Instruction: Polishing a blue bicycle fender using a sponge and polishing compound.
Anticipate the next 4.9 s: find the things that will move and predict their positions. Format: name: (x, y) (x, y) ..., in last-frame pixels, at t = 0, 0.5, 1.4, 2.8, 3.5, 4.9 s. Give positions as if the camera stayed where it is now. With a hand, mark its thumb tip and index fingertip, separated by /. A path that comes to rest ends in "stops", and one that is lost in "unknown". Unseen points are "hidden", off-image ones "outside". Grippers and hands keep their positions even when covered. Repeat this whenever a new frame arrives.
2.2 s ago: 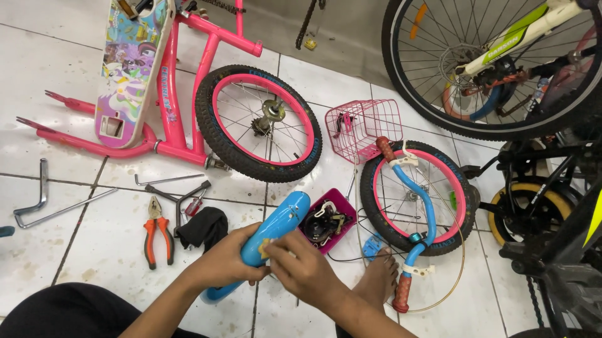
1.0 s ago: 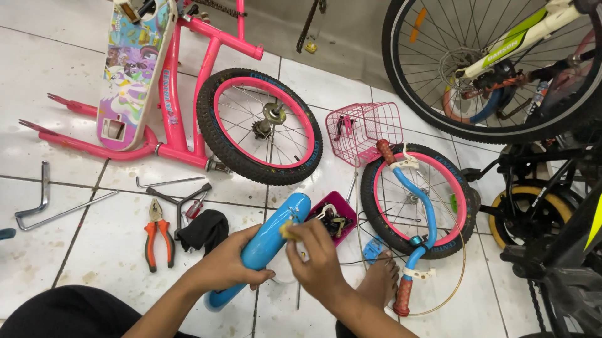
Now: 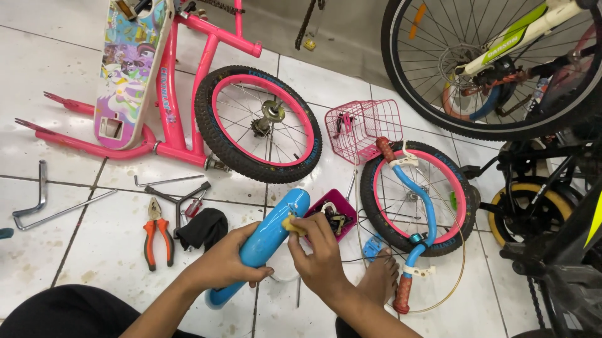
small yellow sponge: (291, 223) (271, 244) (291, 222) (294, 219) (293, 215) (283, 226)
right hand: (292, 231)/(291, 222) (274, 251)/(273, 246) (294, 230)/(292, 220) (296, 226)/(294, 217) (296, 221)/(294, 213) (285, 233)/(282, 222)

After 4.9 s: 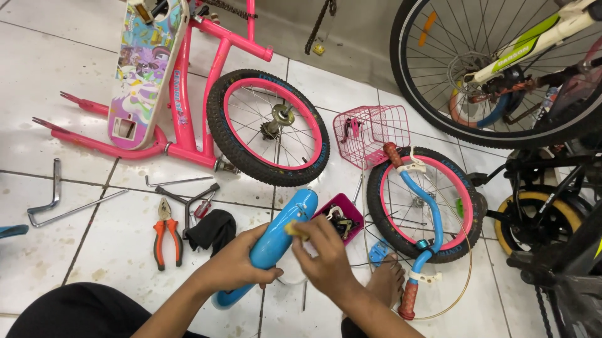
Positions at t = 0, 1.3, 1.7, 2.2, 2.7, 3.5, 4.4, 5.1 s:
small yellow sponge: (293, 229) (268, 247) (291, 219) (286, 217) (260, 251) (326, 206) (311, 206) (297, 213)
left hand: (282, 273)/(290, 230) (281, 270)/(281, 249) (279, 263)/(287, 237) (275, 270)/(262, 264) (265, 271)/(257, 267) (251, 281)/(245, 271) (262, 265)/(254, 255) (270, 265)/(254, 254)
right hand: (294, 237)/(292, 226) (273, 258)/(268, 247) (297, 224)/(292, 213) (291, 221)/(286, 213) (266, 256)/(260, 253) (327, 210)/(331, 204) (311, 209)/(310, 198) (298, 218)/(298, 210)

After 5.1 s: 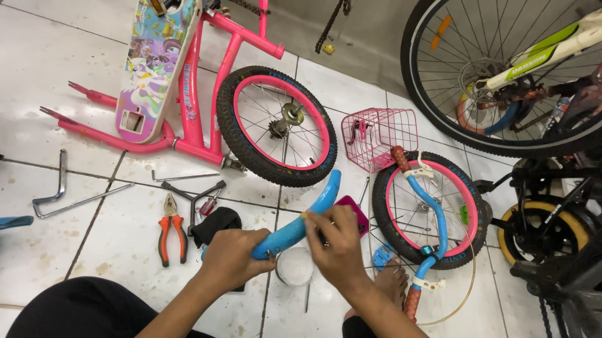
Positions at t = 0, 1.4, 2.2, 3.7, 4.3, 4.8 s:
blue bicycle fender: (281, 238) (285, 239) (284, 240) (287, 226) stops
small yellow sponge: (305, 215) (305, 214) (295, 227) (289, 238) (312, 216) (281, 242)
left hand: (274, 265)/(258, 253) (271, 264)/(258, 253) (274, 263)/(263, 252) (279, 261)/(266, 256) (287, 260)/(275, 255) (279, 268)/(270, 254)
right hand: (306, 220)/(307, 212) (306, 219)/(304, 212) (293, 235)/(294, 227) (286, 244)/(287, 235) (306, 224)/(309, 217) (279, 250)/(278, 239)

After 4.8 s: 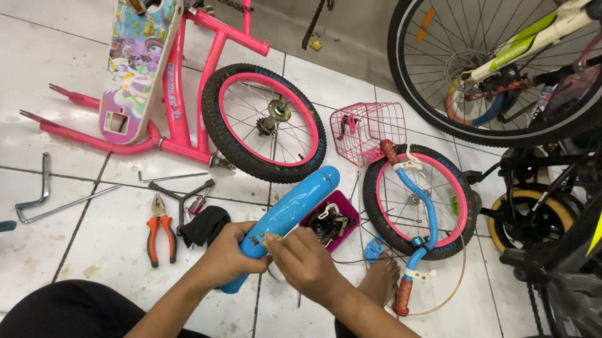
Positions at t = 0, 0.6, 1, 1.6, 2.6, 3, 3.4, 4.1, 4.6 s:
small yellow sponge: (270, 238) (288, 221) (273, 236) (302, 204) (265, 239) (264, 238) (283, 214) (261, 229) (290, 203)
left hand: (270, 264)/(261, 251) (283, 271)/(270, 249) (275, 265)/(269, 247) (277, 268)/(265, 251) (266, 261)/(260, 248) (265, 263)/(260, 248) (268, 262)/(262, 247) (264, 263)/(271, 247) (263, 261)/(257, 252)
right hand: (269, 246)/(267, 235) (285, 231)/(286, 218) (275, 246)/(271, 235) (302, 212)/(303, 201) (264, 249)/(266, 238) (263, 247)/(266, 236) (281, 226)/(281, 213) (263, 235)/(267, 225) (292, 207)/(293, 204)

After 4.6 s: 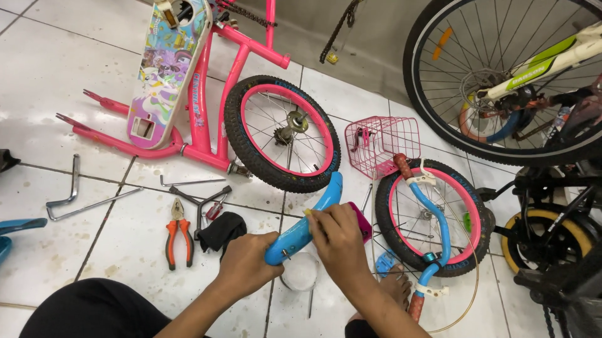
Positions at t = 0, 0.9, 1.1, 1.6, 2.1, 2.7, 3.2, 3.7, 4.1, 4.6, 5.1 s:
blue bicycle fender: (298, 234) (304, 229) (302, 233) (299, 231) (293, 229) (293, 232) (290, 228) stops
small yellow sponge: (308, 212) (287, 237) (322, 208) (315, 220) (287, 242) (282, 247) (287, 241) (293, 236) (281, 254) (297, 231) (288, 244)
left hand: (276, 269)/(270, 259) (279, 270)/(274, 262) (278, 270)/(270, 264) (284, 269)/(273, 263) (280, 270)/(274, 258) (283, 274)/(284, 262) (283, 270)/(278, 257) (289, 277)/(291, 248) (283, 275)/(283, 252) (288, 273)/(291, 249) (286, 272)/(287, 250)
right hand: (309, 216)/(310, 213) (288, 245)/(288, 235) (321, 214)/(323, 207) (313, 229)/(315, 228) (286, 249)/(288, 237) (287, 259)/(285, 249) (287, 250)/(291, 238) (291, 246)/(293, 234) (285, 264)/(280, 255) (296, 240)/(301, 230) (287, 252)/(288, 244)

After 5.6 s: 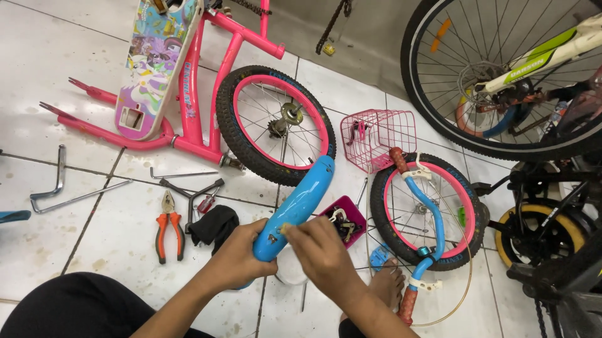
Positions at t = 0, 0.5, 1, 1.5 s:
blue bicycle fender: (286, 218) (291, 221) (296, 222) (297, 230)
small yellow sponge: (286, 229) (300, 216) (281, 235) (311, 214)
left hand: (275, 267)/(276, 248) (271, 268)/(269, 253) (270, 268)/(269, 253) (271, 277)/(270, 261)
right hand: (285, 237)/(289, 224) (296, 223)/(298, 216) (281, 242)/(280, 233) (309, 221)/(310, 217)

